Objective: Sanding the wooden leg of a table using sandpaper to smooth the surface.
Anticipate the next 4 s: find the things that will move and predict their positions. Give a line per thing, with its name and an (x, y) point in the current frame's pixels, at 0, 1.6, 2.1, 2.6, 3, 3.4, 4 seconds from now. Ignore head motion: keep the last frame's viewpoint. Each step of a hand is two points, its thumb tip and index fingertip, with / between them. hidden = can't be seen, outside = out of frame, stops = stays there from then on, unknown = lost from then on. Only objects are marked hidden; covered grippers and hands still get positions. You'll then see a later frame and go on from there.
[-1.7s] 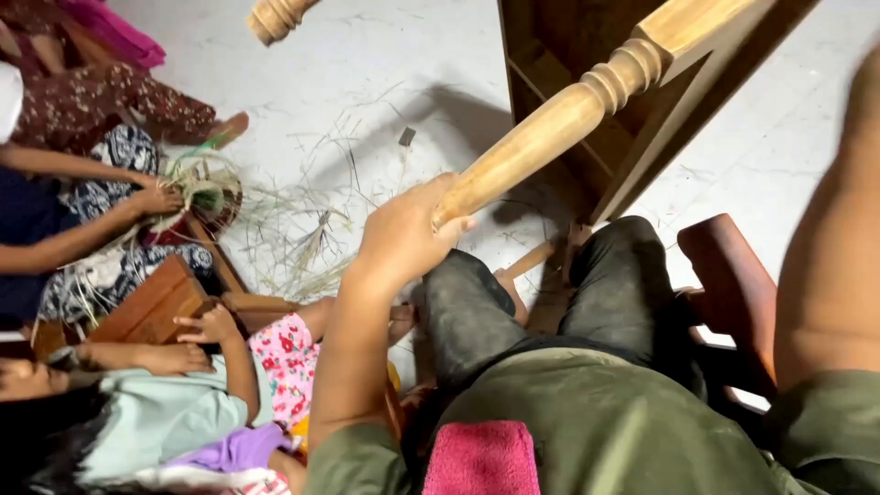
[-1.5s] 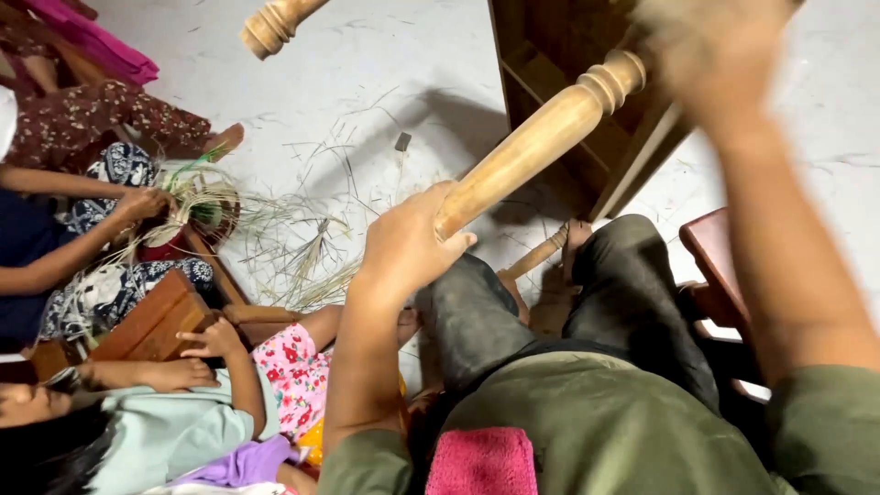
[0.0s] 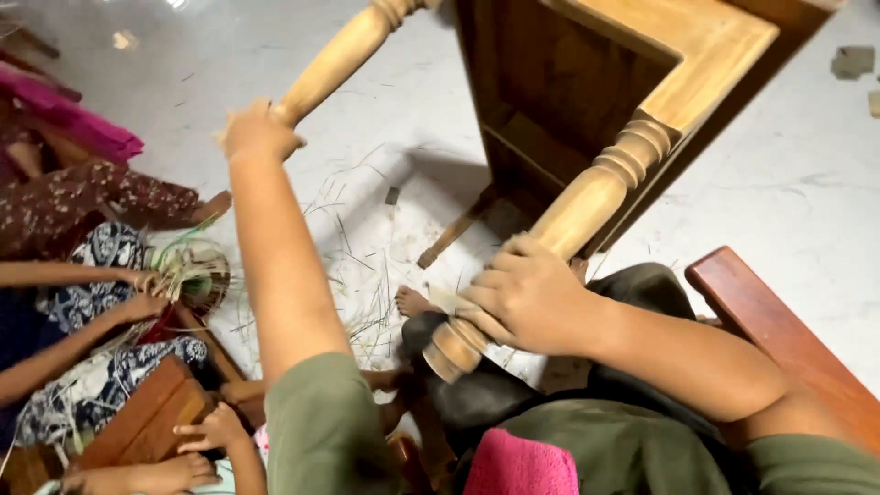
wooden table with turned legs: (591, 110) (501, 195) (508, 171) (485, 127) (482, 138) (481, 186) (418, 178)
folded sandpaper sheet: (461, 305) hidden hidden hidden (494, 284) (614, 270) (754, 148)
left hand: (305, 144)/(267, 105) (411, 238)/(413, 239) (526, 204)/(473, 197) (389, 69)/(392, 76) (417, 86)/(415, 96) (437, 122)/(422, 134) (508, 149)/(474, 169)
right hand: (458, 310)/(479, 303) (766, 136)/(759, 155) unknown

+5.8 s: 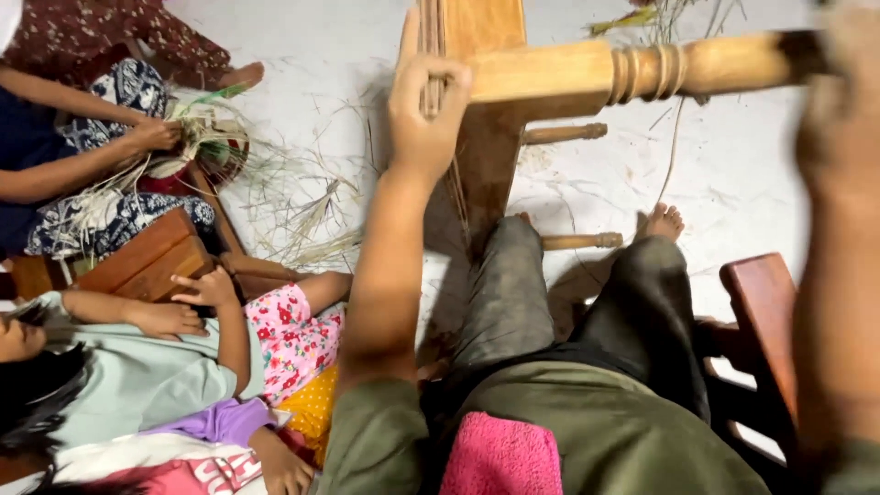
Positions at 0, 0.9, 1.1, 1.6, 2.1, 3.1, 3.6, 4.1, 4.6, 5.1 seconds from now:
wooden table with turned legs: (502, 103) (512, 99) (507, 104) (497, 121) (497, 121) (497, 121) (497, 121) (486, 71) (488, 93) (488, 93)
folded sandpaper sheet: hidden (473, 164) (472, 168) (486, 177) (523, 255) (488, 243) (692, 120) (664, 57) (629, 143) (638, 201)
left hand: (459, 79)/(461, 87) (453, 75)/(461, 29) (452, 78)/(465, 40) (464, 198)/(413, 163) (503, 241)/(498, 216) (456, 216)/(462, 237) (534, 179)/(531, 156) (582, 39)/(568, 63) (591, 99)/(611, 82) (625, 178)/(620, 161)

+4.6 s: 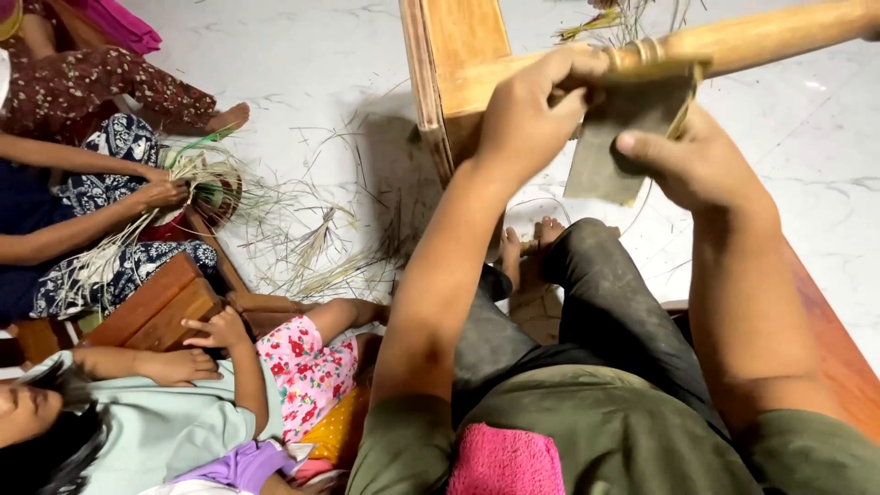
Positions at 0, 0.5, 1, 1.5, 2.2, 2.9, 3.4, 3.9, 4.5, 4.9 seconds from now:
wooden table with turned legs: (474, 96) (474, 96) (474, 96) (478, 81) (466, 76) (473, 81) (468, 84) stops
folded sandpaper sheet: (630, 131) (645, 185) (666, 171) (660, 48) (660, 30) (649, 54) (583, 11) (616, 28) (635, 38) (631, 101)
left hand: (588, 94)/(606, 75) (631, 165)/(622, 149) (655, 142)/(650, 149) (591, 115)/(571, 26) (613, 56)/(576, 82) (583, 109)/(566, 33) (576, 90)/(563, 66) (567, 86)/(564, 48) (563, 86)/(561, 45) (572, 86)/(563, 46)
right hand: (625, 141)/(619, 103) (666, 159)/(653, 109) (655, 155)/(662, 147) (651, 50)/(670, 27) (657, 42)/outside (633, 61)/(655, 25) (608, 34)/(599, 58) (623, 43)/(655, 41) (624, 43)/(631, 66) (658, 97)/(650, 102)

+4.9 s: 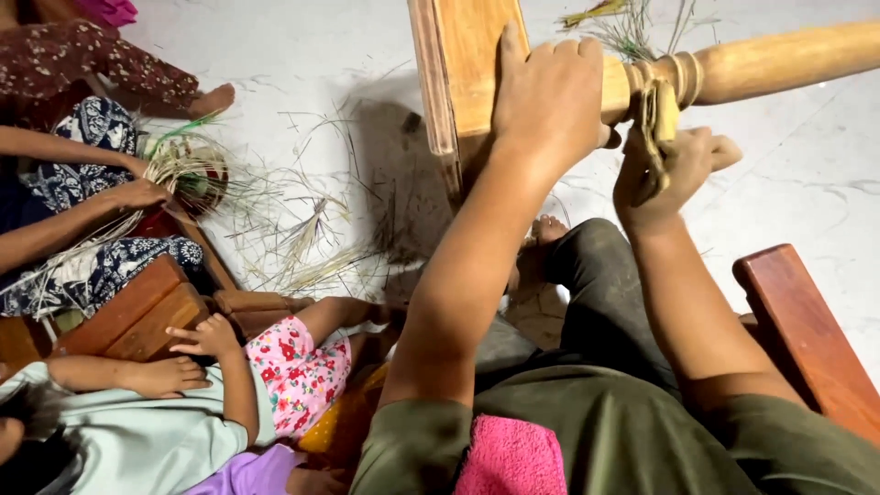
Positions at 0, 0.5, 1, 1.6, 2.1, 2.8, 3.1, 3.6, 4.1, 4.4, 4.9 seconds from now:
folded sandpaper sheet: (657, 131) (635, 145) (681, 102) (651, 66) (634, 182) (631, 85) (640, 91) (690, 93) (654, 27) (649, 36) (680, 60)
left hand: (595, 113)/(588, 70) (603, 125)/(587, 68) (591, 113)/(591, 73) (575, 100)/(584, 98) (597, 124)/(593, 51) (572, 106)/(590, 60) (579, 110)/(591, 69) (606, 129)/(589, 70) (601, 129)/(588, 68) (608, 135)/(590, 59) (583, 109)/(591, 72)
right hand: (689, 130)/(678, 132) (630, 139)/(655, 160) (657, 119)/(647, 108) (643, 47)/(661, 53) (637, 185)/(626, 187) (649, 92)/(635, 88) (643, 104)/(633, 99) (680, 68)/(685, 65) (676, 42)/(654, 47) (673, 56)/(679, 61) (674, 67)/(681, 82)

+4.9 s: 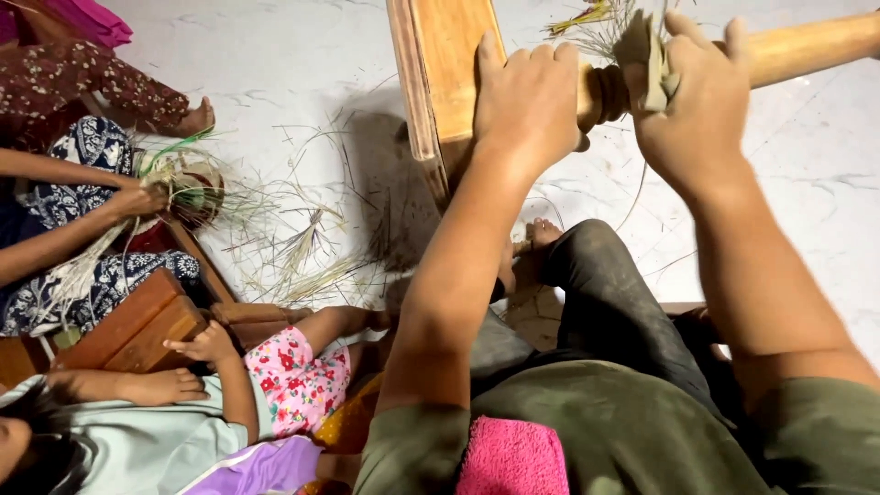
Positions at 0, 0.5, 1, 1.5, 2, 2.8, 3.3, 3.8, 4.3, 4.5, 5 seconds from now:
wooden table with turned legs: (458, 110) (457, 111) (455, 109) (462, 104) (462, 100) (468, 98) (467, 107) (528, 111) (554, 100) (576, 96) (593, 77)
folded sandpaper sheet: (649, 62) (652, 71) (640, 79) (692, 63) (650, 27) (731, 122) (671, 97) (684, 45) (698, 28) (694, 69) (723, 31)
left hand: (560, 112)/(566, 76) (567, 118)/(565, 78) (568, 116)/(564, 78) (600, 137)/(567, 60) (600, 136)/(574, 46) (601, 136)/(589, 33) (603, 136)/(583, 37) (679, 61)/(660, 46) (640, 78)/(656, 72) (644, 96)/(665, 51) (748, 36)/(710, 23)
right hand: (644, 69)/(651, 83) (649, 64)/(649, 33) (649, 90)/(656, 49) (686, 44)/(695, 42) (658, 60)/(665, 30) (717, 109)/(708, 93) (681, 72)/(692, 82) (673, 74)/(687, 48) (778, 18)/(760, 43) (795, 14)/(771, 34) (793, 15)/(812, 1)

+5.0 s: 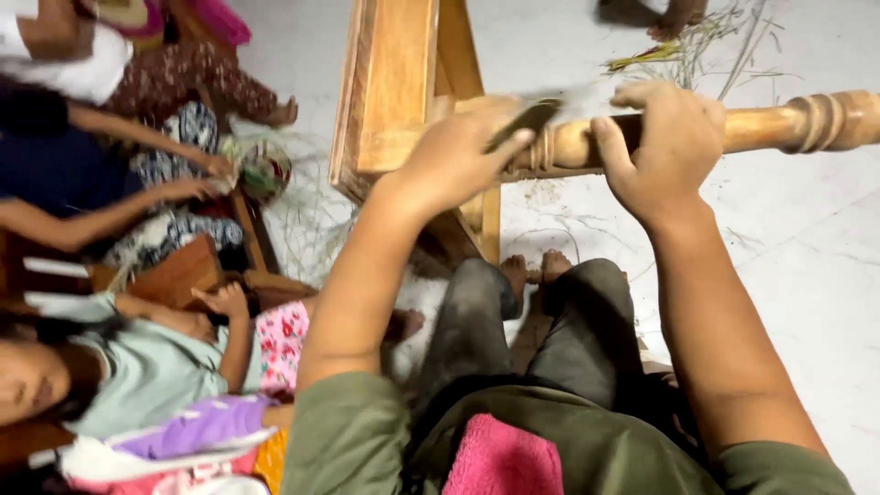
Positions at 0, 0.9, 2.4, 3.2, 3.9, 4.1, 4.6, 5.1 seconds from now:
wooden table with turned legs: (419, 144) (393, 142) (376, 141) (377, 136) stops
folded sandpaper sheet: (536, 120) (539, 211) (524, 128) (500, 110) (665, 90) (584, 113) (551, 99) (647, 130)
left hand: (537, 129)/(544, 110) (491, 181)/(495, 128) (491, 187)/(468, 124) (481, 175)/(463, 121) (491, 180)/(465, 121) (489, 180)/(463, 119) (494, 179)/(465, 118) (497, 180)/(466, 121)
right hand: (604, 113)/(622, 104) (532, 195)/(539, 208) (513, 128)/(532, 131) (496, 120)/(521, 119) (650, 88)/(639, 89) (605, 103)/(605, 110) (558, 114)/(576, 105) (654, 127)/(640, 133)

